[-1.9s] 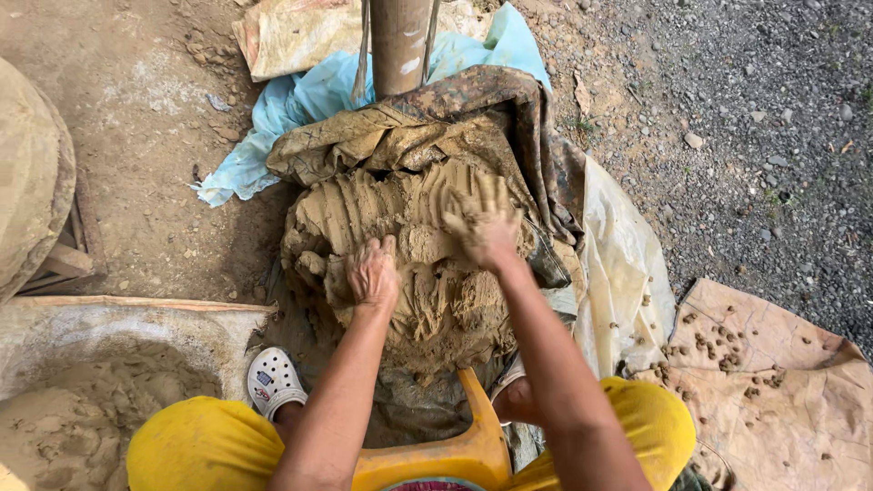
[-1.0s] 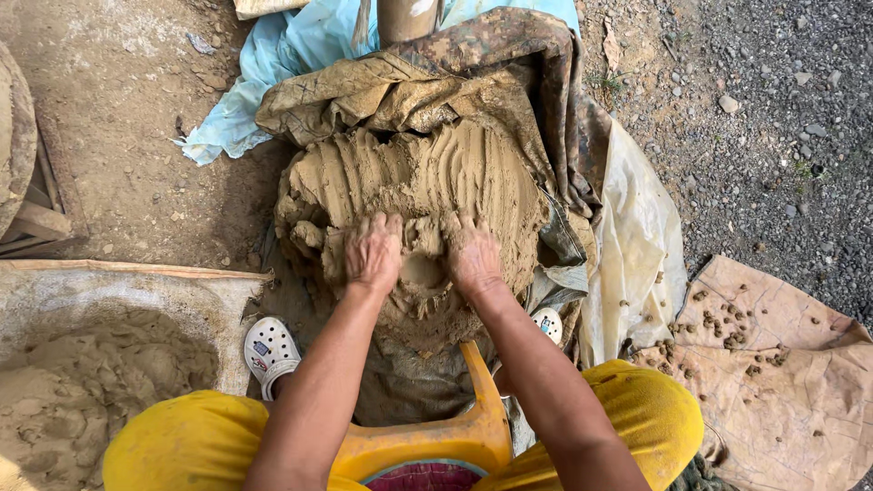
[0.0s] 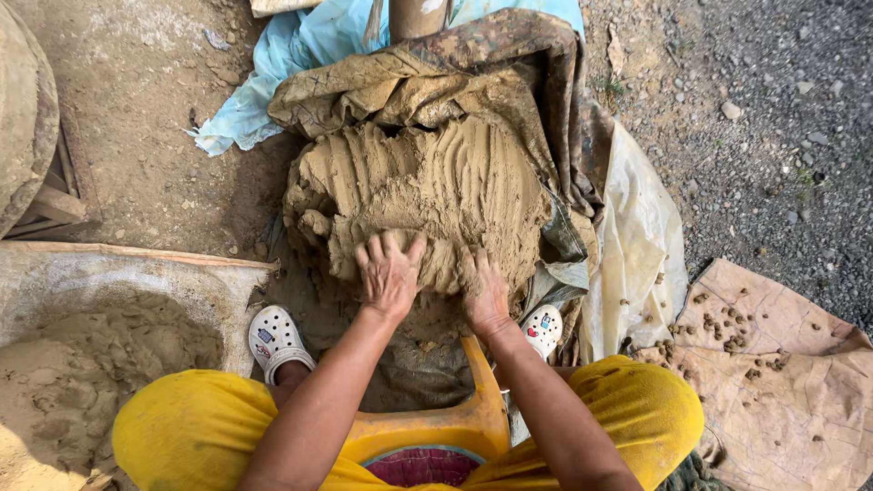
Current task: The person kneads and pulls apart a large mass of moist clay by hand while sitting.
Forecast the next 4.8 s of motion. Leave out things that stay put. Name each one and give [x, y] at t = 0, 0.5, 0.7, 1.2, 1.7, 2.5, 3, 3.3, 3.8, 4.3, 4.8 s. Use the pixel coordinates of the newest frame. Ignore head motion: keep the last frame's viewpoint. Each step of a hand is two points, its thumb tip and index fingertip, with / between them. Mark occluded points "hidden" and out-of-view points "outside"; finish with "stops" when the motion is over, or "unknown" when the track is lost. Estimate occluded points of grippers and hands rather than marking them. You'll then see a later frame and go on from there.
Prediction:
lump of moist brown clay: [430, 265] [426, 272] [428, 339] [423, 263] [432, 261] [430, 221] [430, 222] [430, 221] [433, 223] [434, 223] [431, 284]
left hand: [406, 254]/[418, 230] [416, 301]/[404, 256] [412, 376]/[393, 333] [378, 282]/[387, 291] [433, 272]/[383, 234] [394, 229]/[392, 220] [405, 246]/[381, 196] [397, 242]/[381, 196] [406, 250]/[389, 197] [415, 245]/[389, 194] [434, 317]/[395, 258]
right hand: [474, 293]/[468, 247] [467, 284]/[471, 251] [452, 354]/[459, 315] [425, 295]/[411, 228] [435, 281]/[461, 217] [476, 240]/[473, 199] [458, 295]/[449, 265] [454, 291]/[444, 274] [686, 302]/[669, 308] [441, 202]/[443, 173] [457, 310]/[468, 253]

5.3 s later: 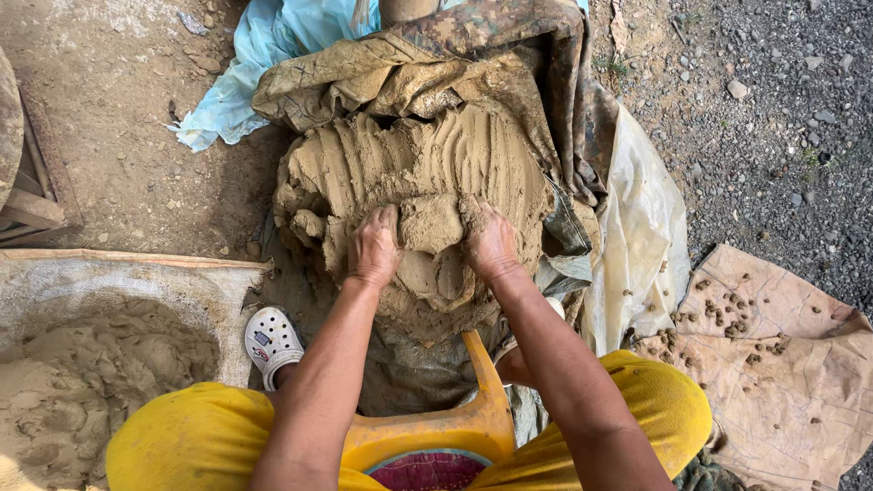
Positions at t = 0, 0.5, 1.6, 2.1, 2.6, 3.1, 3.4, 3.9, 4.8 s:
lump of moist brown clay: [431, 225] [442, 284] [438, 220] [439, 221] [441, 220] [446, 220] [443, 217] [442, 221] [445, 226]
left hand: [393, 216]/[383, 203] [439, 324]/[389, 240] [395, 208]/[400, 226] [395, 210]/[399, 225] [397, 216]/[399, 219] [426, 237]/[404, 200] [416, 234]/[400, 203] [397, 210]/[402, 215] [400, 227]/[402, 209]
right hand: [484, 236]/[473, 191] [457, 314]/[477, 244] [469, 249]/[482, 201] [431, 301]/[429, 272] [537, 308]/[531, 295] [530, 301]/[520, 291] [465, 308]/[464, 290] [469, 307]/[466, 285] [660, 287]/[644, 285]

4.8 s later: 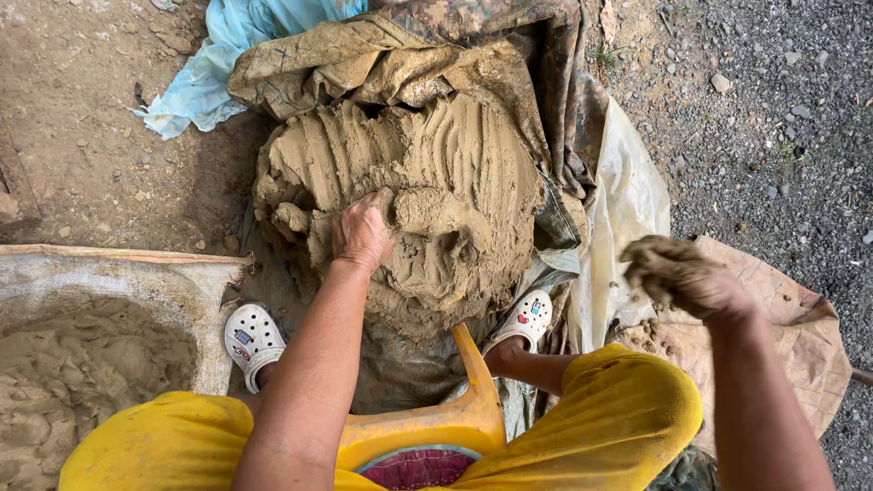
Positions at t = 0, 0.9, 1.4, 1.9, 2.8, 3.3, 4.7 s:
lump of moist brown clay: [426, 213] [417, 287] [417, 199] [422, 293] [423, 292] [414, 233] [431, 278]
left hand: [379, 214]/[381, 195] [414, 316]/[375, 255] [382, 215]/[377, 174] [383, 312]/[389, 259] [399, 294]/[385, 239] [403, 212]/[389, 212] [408, 283]/[401, 247]
right hand: [638, 270]/[623, 268] [430, 314]/[443, 258] [466, 217]/[462, 184] [442, 321]/[441, 262] [437, 326]/[446, 277] [443, 250]/[426, 214] [464, 289]/[466, 258]

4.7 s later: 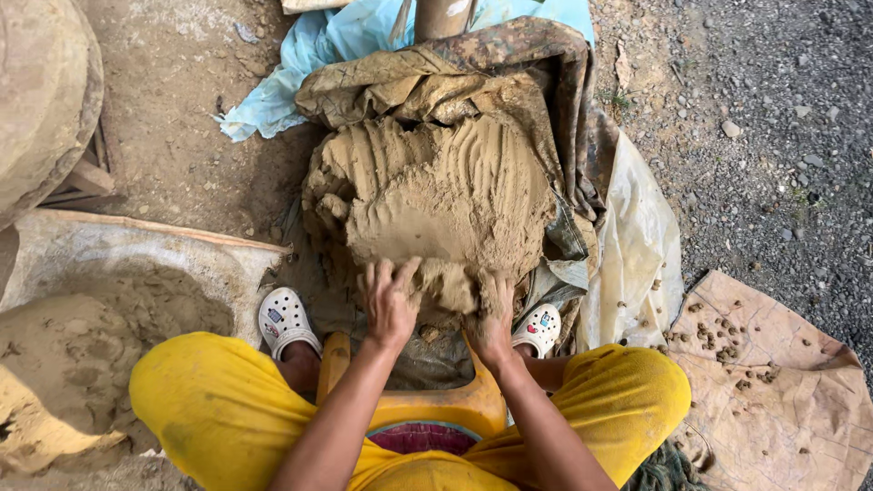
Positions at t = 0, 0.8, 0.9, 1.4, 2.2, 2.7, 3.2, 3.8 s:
lump of moist brown clay: [441, 285] [258, 345] [250, 347] [123, 389] hidden hidden hidden hidden
left hand: [420, 290]/[416, 255] [5, 359]/outside outside [197, 418]/[146, 423] [100, 394]/[43, 380] [65, 384]/[39, 368] outside/[75, 391] [265, 380]/[229, 355]
right hand: [470, 299]/[473, 268] outside outside [176, 388]/[113, 393] [535, 244]/[534, 224] [548, 260]/[549, 240] [542, 272]/[539, 248] [484, 280]/[462, 267]

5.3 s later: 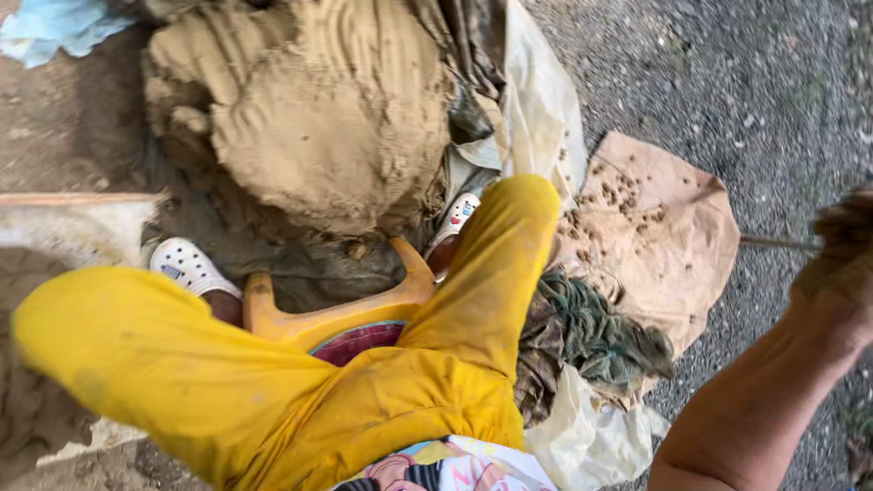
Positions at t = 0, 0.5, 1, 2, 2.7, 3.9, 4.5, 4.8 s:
lump of moist brown clay: hidden hidden hidden hidden hidden hidden [424, 73] [415, 100]
right hand: [745, 231]/[761, 214] [767, 257]/[803, 248] [739, 185]/[767, 162] [351, 193]/[334, 149] [540, 130]/[541, 124] [353, 123]/[350, 102] [454, 82]/[439, 84] [436, 100]/[430, 101]

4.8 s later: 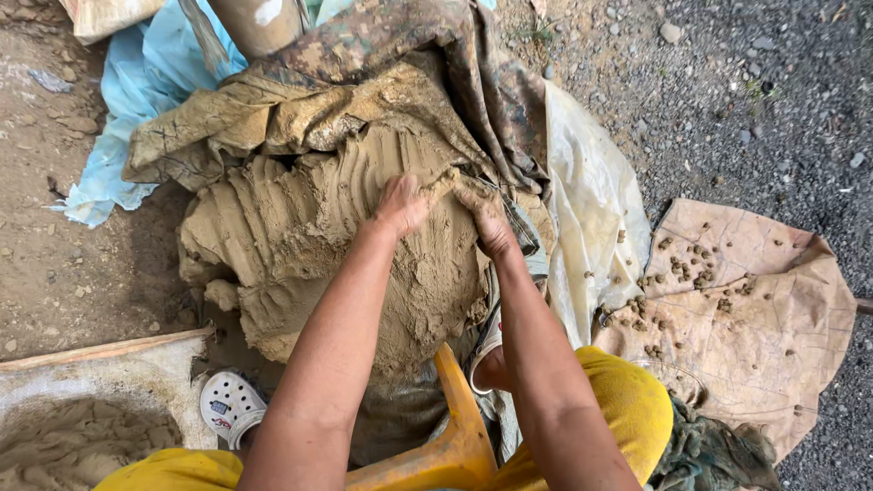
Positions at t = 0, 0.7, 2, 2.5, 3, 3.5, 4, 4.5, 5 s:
lump of moist brown clay: [443, 191] [453, 268] [344, 315] [357, 250] [340, 283] [356, 295] [357, 248] [362, 295] [365, 240]
left hand: [430, 202]/[425, 187] [436, 274]/[435, 262] [335, 321]/[331, 282] [314, 272]/[315, 229] [350, 295]/[304, 248] [322, 294]/[318, 258] [337, 274]/[310, 236] [326, 295]/[336, 261] [339, 263]/[330, 219]
right hand: [466, 192]/[461, 184] [477, 249]/[464, 244] [369, 331]/[351, 275] [363, 262]/[381, 217] [371, 313]/[360, 268] [391, 312]/[376, 268] [387, 278]/[383, 261] [399, 304]/[382, 271] [394, 261]/[391, 257]

